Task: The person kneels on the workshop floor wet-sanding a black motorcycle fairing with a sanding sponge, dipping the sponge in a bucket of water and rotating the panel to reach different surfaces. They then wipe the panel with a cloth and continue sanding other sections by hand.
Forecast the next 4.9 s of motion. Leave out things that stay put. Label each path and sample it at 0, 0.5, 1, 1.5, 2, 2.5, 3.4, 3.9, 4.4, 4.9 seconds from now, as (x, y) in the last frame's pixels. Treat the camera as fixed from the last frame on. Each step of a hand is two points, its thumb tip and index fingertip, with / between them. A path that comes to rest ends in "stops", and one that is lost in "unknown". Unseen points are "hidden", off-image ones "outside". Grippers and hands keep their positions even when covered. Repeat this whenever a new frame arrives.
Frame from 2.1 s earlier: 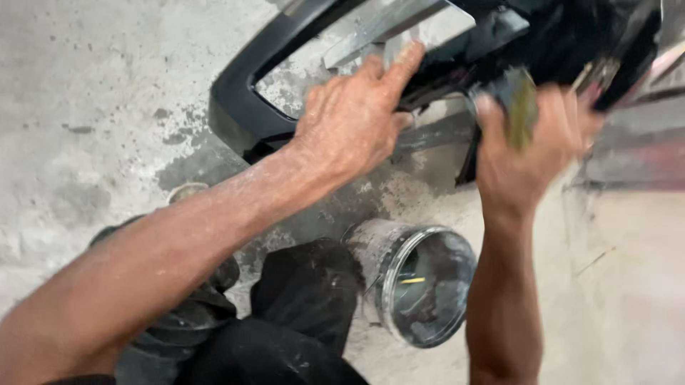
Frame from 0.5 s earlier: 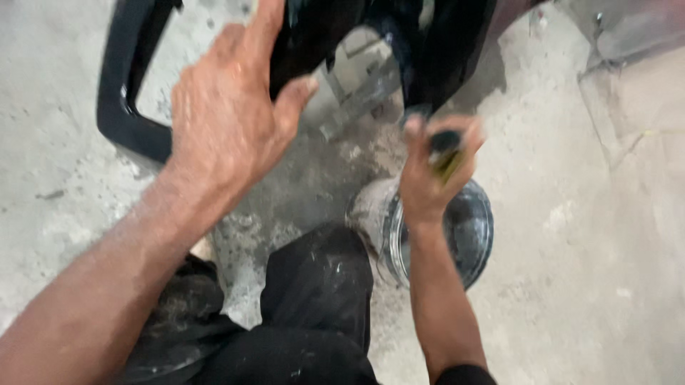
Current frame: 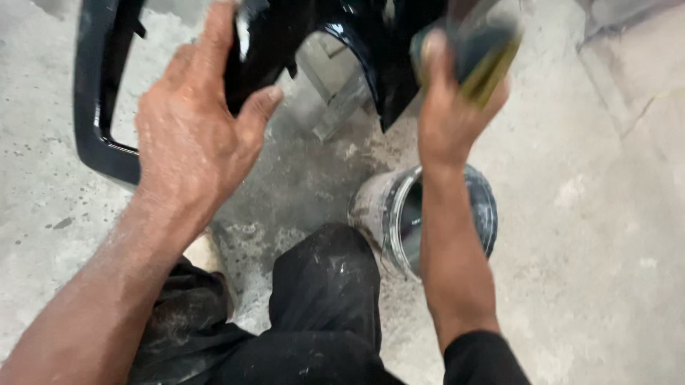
glossy black motorcycle fairing: (359, 11) outside outside outside outside outside outside outside outside outside
grey and yellow sanding sponge: (476, 62) outside (405, 14) outside outside outside outside (498, 83) (393, 219) (413, 205)
left hand: (272, 98)/(225, 6) (269, 90)/outside (267, 86)/outside (265, 84)/outside (267, 90)/outside (267, 93)/outside (269, 91)/outside (271, 92)/outside (255, 86)/outside (242, 101)/(194, 15)
right hand: (422, 63)/(436, 64) outside (406, 38)/outside outside (406, 9)/outside (416, 28)/outside outside (486, 101)/(499, 62) (394, 220)/(391, 216) (388, 204)/(388, 208)

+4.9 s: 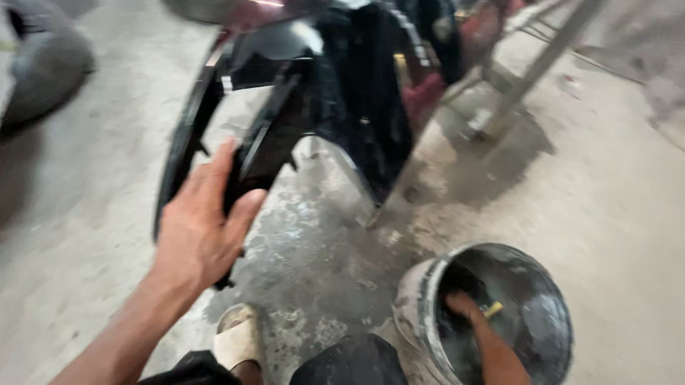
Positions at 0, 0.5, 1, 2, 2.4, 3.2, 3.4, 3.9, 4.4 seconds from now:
glossy black motorcycle fairing: (348, 70) (355, 54) (374, 25) (401, 42) (370, 42) (360, 49) (355, 65) stops
grey and yellow sanding sponge: (461, 298) (484, 270) outside (473, 259) (468, 274) (459, 304) (455, 309) (473, 301) (368, 300)
left hand: (256, 196)/(226, 140) (299, 179)/(257, 102) (405, 137)/(359, 51) (134, 264)/(127, 244) (158, 229)/(175, 220) (150, 242)/(170, 219) (133, 213)/(130, 192) (283, 233)/(270, 229) (321, 296)/(322, 285)
right hand: (439, 297)/(440, 303) (471, 251)/(463, 246) outside (490, 212)/(491, 200) (462, 268)/(465, 258) (452, 308)/(457, 298) (449, 314)/(452, 302) (459, 301)/(463, 287) (370, 303)/(366, 276)

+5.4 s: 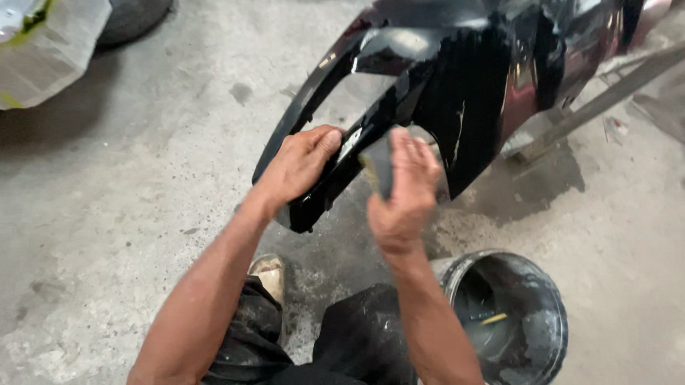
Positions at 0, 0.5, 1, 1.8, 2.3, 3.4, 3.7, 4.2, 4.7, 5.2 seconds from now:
glossy black motorcycle fairing: (466, 75) (462, 79) (464, 75) (451, 95) (460, 89) (443, 109) (442, 113) (443, 114) (453, 111) (441, 108)
grey and yellow sanding sponge: (381, 166) (358, 175) (368, 158) (395, 117) (378, 151) (337, 193) (365, 160) (380, 138) (392, 123) (339, 192)
left hand: (337, 135)/(341, 144) (338, 138)/(342, 164) (341, 140)/(343, 167) (339, 141)/(338, 168) (341, 142)/(336, 167) (341, 142)/(336, 167) (340, 142)/(337, 164) (340, 142)/(338, 161) (341, 144)/(338, 162) (342, 142)/(339, 167)
right hand: (382, 188)/(395, 147) (335, 188)/(360, 151) (347, 178)/(382, 139) (379, 147)/(412, 108) (372, 148)/(408, 112) (339, 184)/(372, 152) (353, 167)/(387, 135) (368, 154)/(405, 116) (375, 148)/(403, 111) (344, 183)/(371, 150)

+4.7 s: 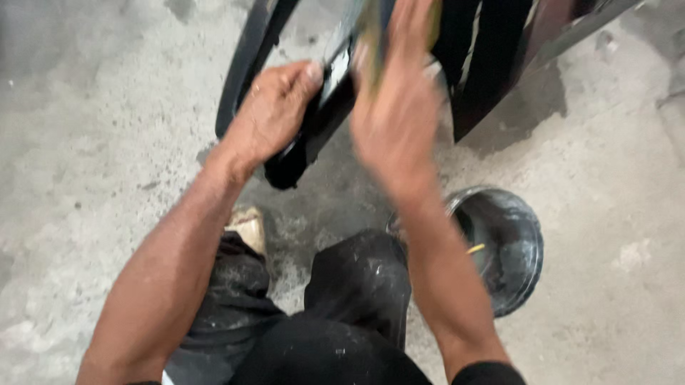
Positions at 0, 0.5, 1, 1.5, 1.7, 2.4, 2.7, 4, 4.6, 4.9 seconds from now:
glossy black motorcycle fairing: (458, 19) (443, 15) (451, 42) (448, 31) (455, 52) (464, 54) (471, 56) (449, 30) outside (470, 3)
grey and yellow sanding sponge: (383, 37) (321, 134) (374, 72) (317, 144) (346, 90) (379, 70) (396, 58) hidden (384, 68) (388, 77)
left hand: (318, 69)/(315, 94) (319, 66)/(316, 100) (324, 69)/(318, 104) (322, 72)/(318, 103) (322, 72)/(315, 103) (325, 68)/(315, 97) (326, 71)/(315, 103) (326, 75)/(322, 106) (333, 69)/(324, 101) (335, 71)/(322, 105)
right hand: (362, 74)/(398, 19) (325, 122)/(360, 76) (339, 121)/(373, 86) (331, 137)/(356, 94) (335, 131)/(361, 89) (355, 86)/(401, 37) (370, 62)/(389, 39) (344, 130)/(367, 83) (384, 89)/(404, 11) (398, 66)/(431, 12)

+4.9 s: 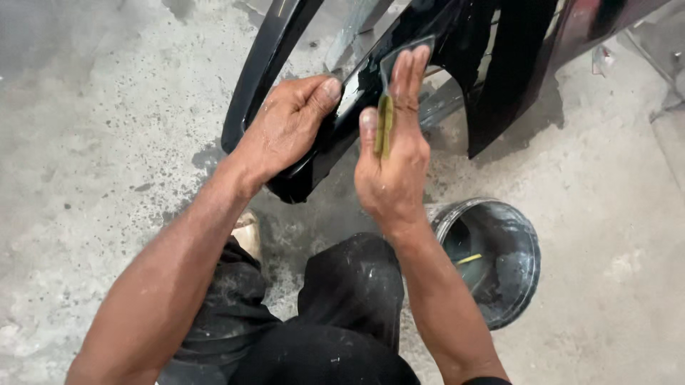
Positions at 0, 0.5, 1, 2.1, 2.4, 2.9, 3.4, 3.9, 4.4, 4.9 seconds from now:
glossy black motorcycle fairing: (476, 24) (482, 54) (470, 54) (472, 65) (480, 57) (460, 21) (470, 9) outside (449, 16) outside
grey and yellow sanding sponge: (392, 94) (437, 64) (353, 143) (405, 82) (417, 64) (560, 35) (531, 31) (500, 26) (524, 8) (499, 43)
left hand: (338, 85)/(323, 117) (338, 86)/(324, 117) (334, 88)/(326, 118) (339, 86)/(324, 115) (336, 83)/(327, 115) (337, 81)/(325, 113) (341, 80)/(330, 113) (346, 82)/(334, 107) stops
right hand: (402, 83)/(437, 32) (402, 74)/(415, 50) (356, 137)/(386, 95) (388, 92)/(425, 50) (396, 77)/(442, 29) (519, 53)/(520, 38) (492, 52)/(557, 26) (456, 26)/(501, 37) (475, 11)/(528, 9) (479, 9)/(528, 22)

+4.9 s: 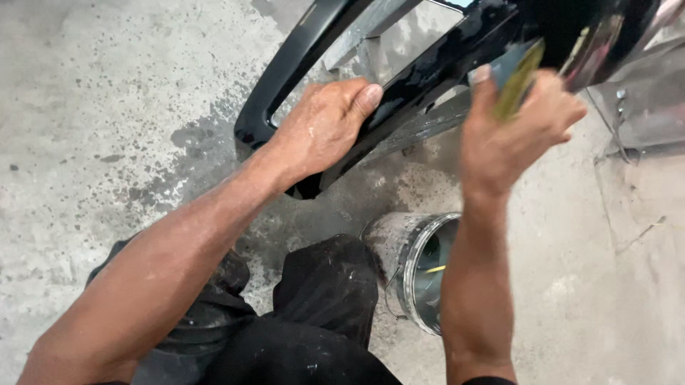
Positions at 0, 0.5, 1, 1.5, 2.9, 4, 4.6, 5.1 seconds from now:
glossy black motorcycle fairing: (524, 21) (503, 29) (524, 24) (481, 43) (487, 46) (526, 20) (488, 43) (504, 44)
grey and yellow sanding sponge: (514, 77) (588, 10) (504, 80) (535, 53) (528, 65) (576, 102) (519, 135) (529, 141)
left hand: (377, 89)/(357, 111) (377, 88)/(359, 110) (379, 91)/(358, 115) (377, 91)/(360, 113) (379, 98)/(355, 121) (366, 93)/(345, 114) (331, 116)/(315, 133) (361, 81)/(357, 69)
right hand: (503, 43)/(541, 63) (546, 6)/(586, 5) (490, 58)/(527, 61) (493, 79)/(526, 75) (509, 53)/(553, 48) (567, 81)/(563, 81) (518, 103)/(524, 103) (508, 143)/(522, 137)

